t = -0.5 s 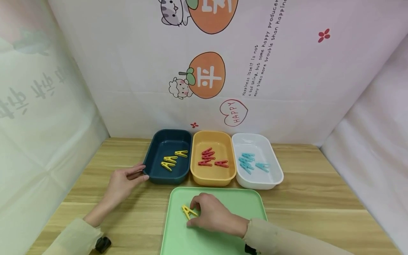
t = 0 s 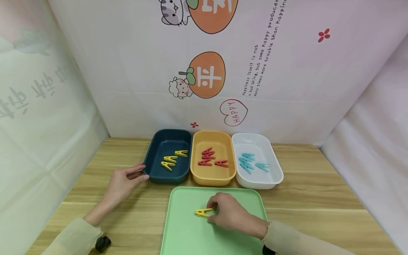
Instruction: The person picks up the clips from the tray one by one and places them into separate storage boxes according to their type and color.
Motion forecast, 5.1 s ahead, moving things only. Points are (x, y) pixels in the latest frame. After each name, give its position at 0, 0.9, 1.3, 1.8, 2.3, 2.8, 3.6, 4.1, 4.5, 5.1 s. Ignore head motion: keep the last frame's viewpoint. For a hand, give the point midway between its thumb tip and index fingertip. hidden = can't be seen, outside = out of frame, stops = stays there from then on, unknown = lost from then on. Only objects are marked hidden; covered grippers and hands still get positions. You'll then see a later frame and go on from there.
yellow plastic clip: (203, 212) (211, 215) (215, 215) (214, 213) (216, 214) (221, 213) (224, 202) (222, 190) (220, 178) (204, 162)
right hand: (210, 217) (221, 219) (224, 218) (222, 214) (225, 213) (229, 213) (233, 203) (231, 190) (229, 179) (213, 162)

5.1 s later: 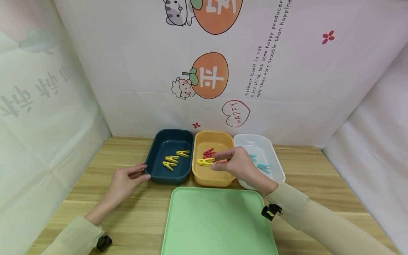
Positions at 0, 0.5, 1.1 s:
yellow plastic clip: (206, 162) (186, 153) (180, 151)
right hand: (215, 162) (197, 154) (187, 151)

